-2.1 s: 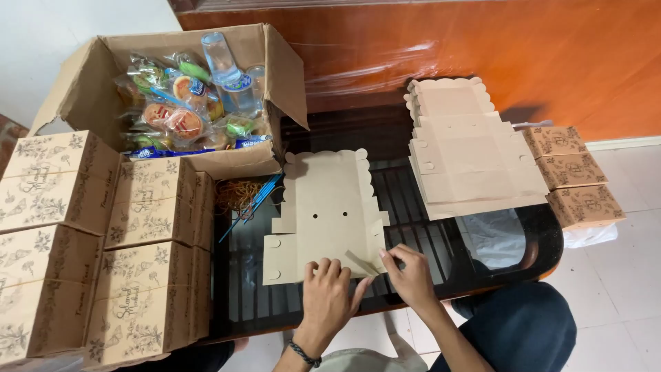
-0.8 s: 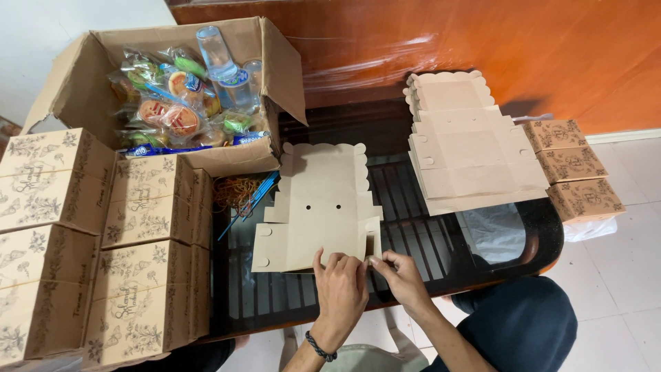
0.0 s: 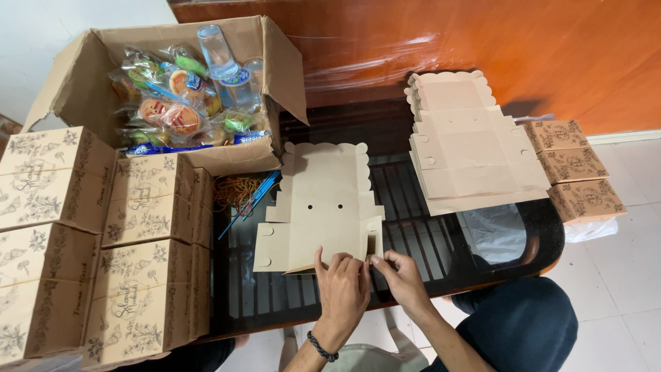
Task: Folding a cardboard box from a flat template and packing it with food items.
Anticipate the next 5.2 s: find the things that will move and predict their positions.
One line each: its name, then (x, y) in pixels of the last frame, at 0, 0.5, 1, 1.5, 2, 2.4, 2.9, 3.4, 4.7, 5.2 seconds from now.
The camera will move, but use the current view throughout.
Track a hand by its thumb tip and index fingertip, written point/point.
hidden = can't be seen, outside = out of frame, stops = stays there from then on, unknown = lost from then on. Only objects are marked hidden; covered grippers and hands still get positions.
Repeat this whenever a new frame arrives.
scalloped kraft cardboard box template: (324, 212) (325, 211) (326, 211) (327, 211) (327, 210) (329, 209) (329, 208) (333, 213) (328, 212) (339, 209)
left hand: (367, 263)/(362, 276) (370, 263)/(365, 276) (364, 261)/(365, 264) (364, 264)/(365, 269) (369, 266)/(370, 258) (368, 270)/(372, 254) (374, 278)/(373, 252) (376, 282)/(378, 257) (276, 246)/(259, 231) (292, 256)/(269, 242)
right hand: (372, 257)/(384, 274) (371, 257)/(387, 274) (371, 258)/(389, 274) (373, 256)/(385, 273) (375, 255)/(368, 265) (377, 254)/(370, 261) (377, 256)/(373, 250) (380, 254)/(376, 260) (367, 233)/(390, 216) (316, 276)/(318, 266)

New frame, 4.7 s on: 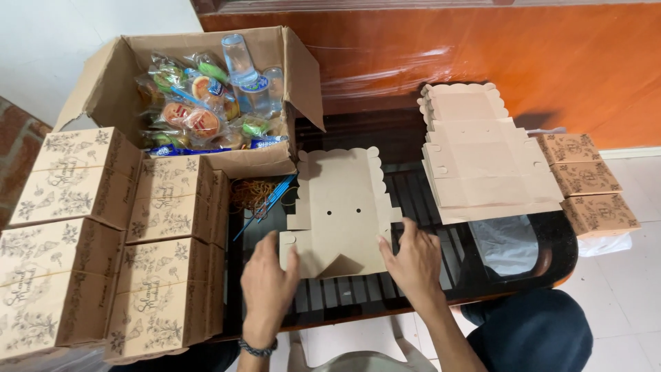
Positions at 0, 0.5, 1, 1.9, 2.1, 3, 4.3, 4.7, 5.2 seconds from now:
scalloped kraft cardboard box template: (343, 216) (353, 214) (368, 217) (376, 215) (376, 215) (371, 215) (362, 225) (357, 234) (355, 235)
left hand: (292, 248)/(275, 232) (306, 258)/(282, 244) (321, 259)/(323, 259) (345, 263)/(350, 272) (347, 262)/(347, 278) (346, 266)/(347, 274) (334, 280)/(328, 292) (317, 256)/(302, 276) (310, 240)/(311, 233)
right hand: (380, 239)/(403, 222) (329, 279)/(331, 269) (357, 271)/(354, 263) (350, 273)/(354, 267) (350, 271)/(354, 270) (351, 272)/(346, 264) (360, 266)/(366, 244) (383, 263)/(424, 228) (384, 257)/(418, 223)

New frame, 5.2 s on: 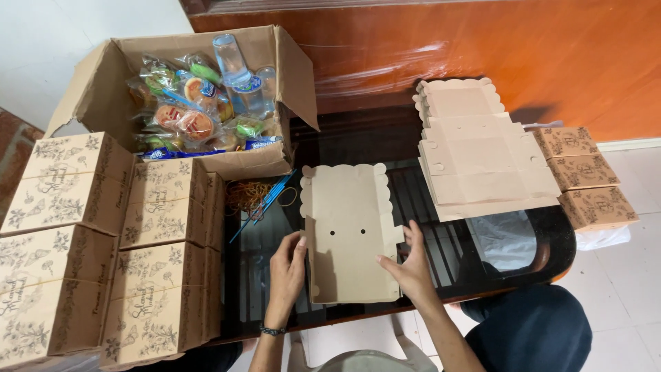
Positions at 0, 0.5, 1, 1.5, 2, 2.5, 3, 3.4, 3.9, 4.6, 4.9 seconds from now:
left hand: (303, 241)/(305, 234) (317, 244)/(324, 250) (311, 223)/(301, 216) (320, 200)/(305, 196) (322, 208)/(326, 211) (318, 227)/(316, 219) (359, 241)/(358, 236) (387, 246)/(387, 245) (386, 246)/(387, 246) (376, 244)/(380, 248) (378, 244)/(382, 251)
right hand: (379, 256)/(413, 221) (383, 263)/(384, 229) (383, 261)/(384, 232) (383, 263)/(382, 232) (383, 263)/(391, 228) (382, 259)/(388, 231) (380, 256)/(384, 227) (384, 246)/(381, 227) (392, 254)/(393, 242) (400, 245)/(392, 251) (399, 245)/(392, 248)

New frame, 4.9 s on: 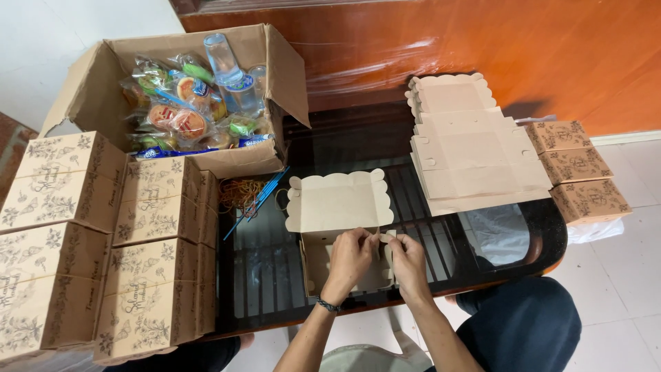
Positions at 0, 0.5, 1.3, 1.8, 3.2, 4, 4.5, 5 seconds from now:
scalloped kraft cardboard box template: (343, 231) (342, 231) (340, 231) (340, 232) (339, 233) (338, 232) (346, 233) (355, 238)
left hand: (370, 239)/(374, 245) (371, 237)/(373, 246) (373, 240)/(375, 246) (380, 240)/(378, 245) (364, 247)/(370, 244) (276, 251)/(262, 236) (299, 252)/(305, 244) (315, 256)/(321, 252)
right hand: (392, 239)/(385, 243) (391, 239)/(384, 242) (389, 234)/(382, 237) (389, 241)/(380, 242) (376, 241)/(379, 246) (320, 259)/(320, 228) (312, 272)/(309, 259) (321, 268)/(331, 247)

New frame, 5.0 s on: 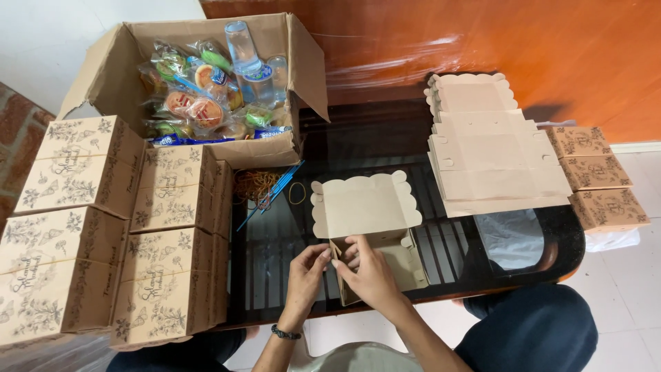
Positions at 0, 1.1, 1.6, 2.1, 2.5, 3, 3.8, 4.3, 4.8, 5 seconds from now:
left hand: (329, 251)/(334, 248) (326, 263)/(335, 264) (330, 257)/(338, 263) (337, 254)/(333, 271) (336, 254)/(330, 272) (337, 254)/(329, 273) (336, 254)/(329, 273) (337, 251)/(329, 270) (336, 250)/(331, 267) (336, 251)/(334, 264)
right hand: (334, 264)/(344, 243) (344, 253)/(343, 258) (343, 252)/(348, 260) (346, 252)/(348, 258) (343, 253)/(343, 256) stops

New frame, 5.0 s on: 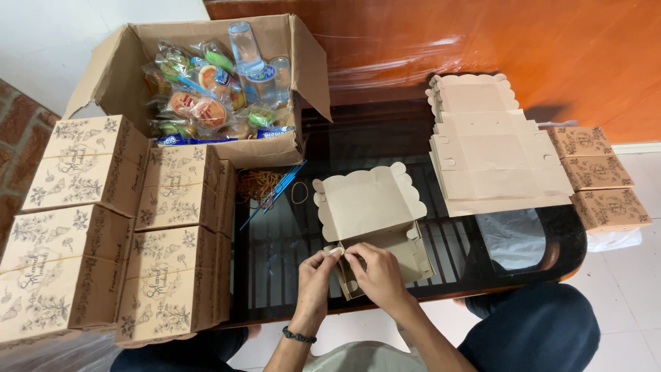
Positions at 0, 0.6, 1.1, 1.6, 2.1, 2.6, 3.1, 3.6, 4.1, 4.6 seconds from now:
right hand: (346, 255)/(346, 256) (347, 256)/(346, 260) (350, 256)/(350, 263) (346, 249)/(342, 241) (342, 245)/(341, 248) (343, 246)/(344, 251) (347, 251)/(346, 252) (349, 251)/(350, 255) (348, 251)/(345, 251) (350, 250)/(345, 251)

